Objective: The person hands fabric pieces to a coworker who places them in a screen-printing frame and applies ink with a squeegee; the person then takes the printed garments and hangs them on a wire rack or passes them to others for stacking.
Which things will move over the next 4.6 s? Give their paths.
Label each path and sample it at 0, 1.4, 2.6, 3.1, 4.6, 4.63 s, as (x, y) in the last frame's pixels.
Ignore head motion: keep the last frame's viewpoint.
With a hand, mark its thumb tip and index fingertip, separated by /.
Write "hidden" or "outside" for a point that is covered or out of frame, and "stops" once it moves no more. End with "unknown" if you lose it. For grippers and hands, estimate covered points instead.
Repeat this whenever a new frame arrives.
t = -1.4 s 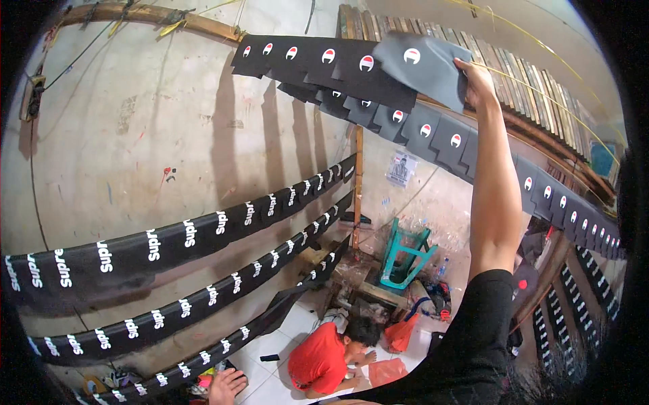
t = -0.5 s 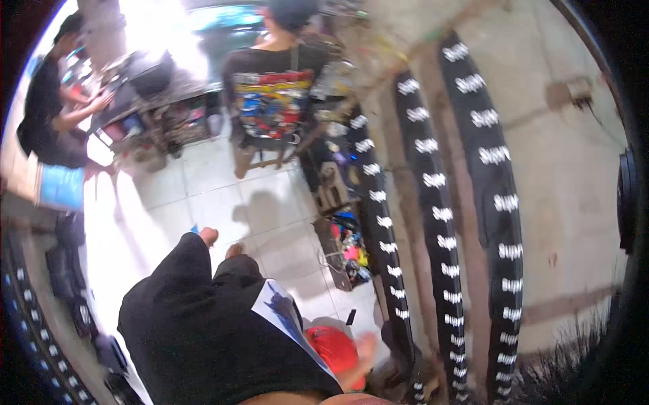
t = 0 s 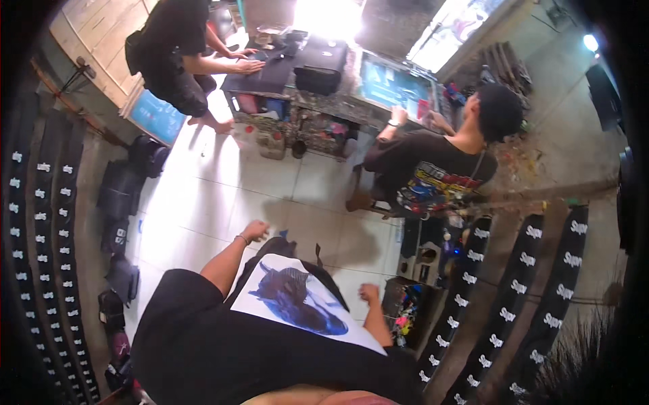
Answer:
black fabric piece with logo: hidden hidden (313, 84) (315, 85) outside outside
black fabric piece with logo: (320, 61) (314, 57) (233, 56) (249, 56) (345, 376) (351, 375)
left hand: (268, 225)/(269, 230) (205, 138)/(206, 143) (220, 53)/(223, 56) (233, 51)/(237, 51) (370, 353)/(362, 353) (375, 353)/(367, 354)
right hand: (361, 285)/(358, 287) (337, 75)/(336, 83) (339, 85)/(333, 96) (340, 94)/(342, 97) outside outside

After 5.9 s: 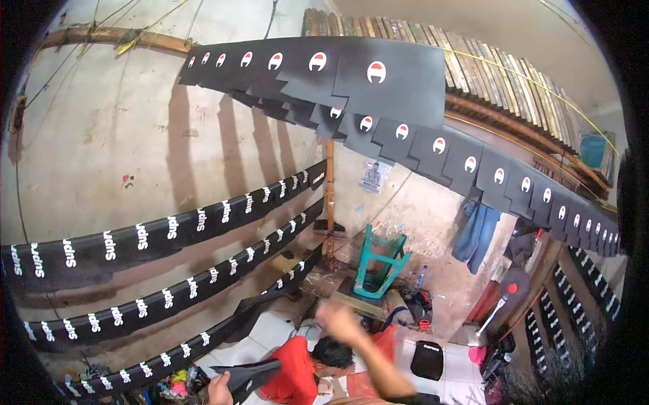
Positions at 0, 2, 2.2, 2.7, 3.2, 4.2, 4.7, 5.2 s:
left hand: (220, 372)/(227, 372) outside unknown
right hand: (325, 308)/(324, 311) (315, 340)/(311, 336) outside unknown

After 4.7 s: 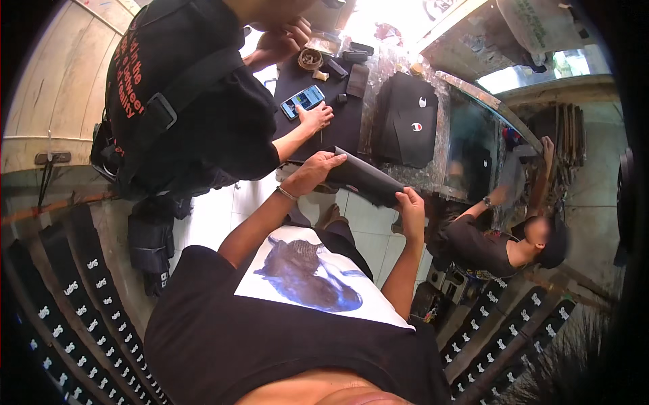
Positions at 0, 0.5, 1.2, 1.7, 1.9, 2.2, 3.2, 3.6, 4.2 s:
black fabric piece with logo: (412, 136) (412, 136) (423, 148) (442, 210) (422, 259) (380, 337) outside hidden hidden
black fabric piece with logo: (367, 180) (353, 162) (370, 171) (404, 183) (395, 203) (372, 263) outside (413, 404) outside
left hand: (343, 155)/(347, 167) (326, 159)/(327, 168) (335, 168)/(342, 174) (376, 169)/(370, 183) (377, 190)/(364, 201) (377, 241)/(362, 247) (399, 385)/(394, 384) (420, 387)/(417, 385) outside/(398, 404)
right hand: (400, 194)/(399, 194) (425, 164)/(420, 171) (433, 163)/(433, 164) (460, 227)/(455, 220) (443, 276)/(437, 272) (394, 344)/(385, 347) outside unknown

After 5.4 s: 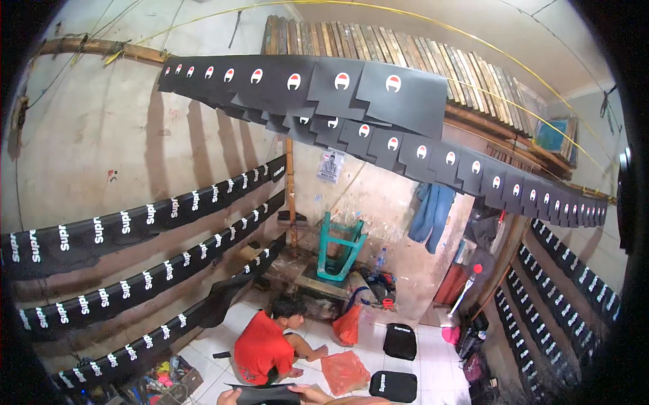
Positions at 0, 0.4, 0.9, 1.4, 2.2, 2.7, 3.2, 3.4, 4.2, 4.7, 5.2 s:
black fabric piece with logo: (264, 395) (336, 312) (439, 106) (429, 96) (424, 95) (427, 106) hidden hidden hidden hidden hidden
left hand: (236, 387)/(246, 389) (244, 390)/(254, 389) (258, 397)/(265, 393) outside outside outside unknown
right hand: (289, 379)/(283, 385) (356, 282)/(364, 280) (466, 87)/(461, 86) (462, 72)/(456, 70) (457, 67)/(461, 66) (475, 98)/(477, 90) outside outside unknown

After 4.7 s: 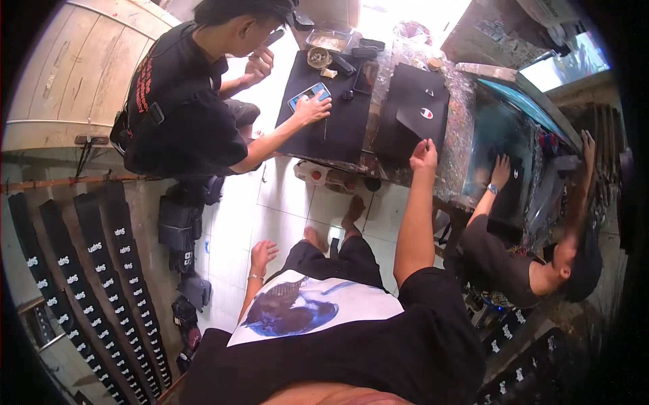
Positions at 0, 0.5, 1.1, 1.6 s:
black fabric piece with logo: (420, 119) (420, 109) (344, 170) (332, 137)
left hand: (268, 242)/(271, 241) (321, 167)/(331, 172) (336, 144)/(343, 147) (292, 132)/(307, 118)
right hand: (429, 139)/(426, 140) (446, 127)/(446, 130) (383, 214)/(381, 211) (456, 150)/(443, 147)

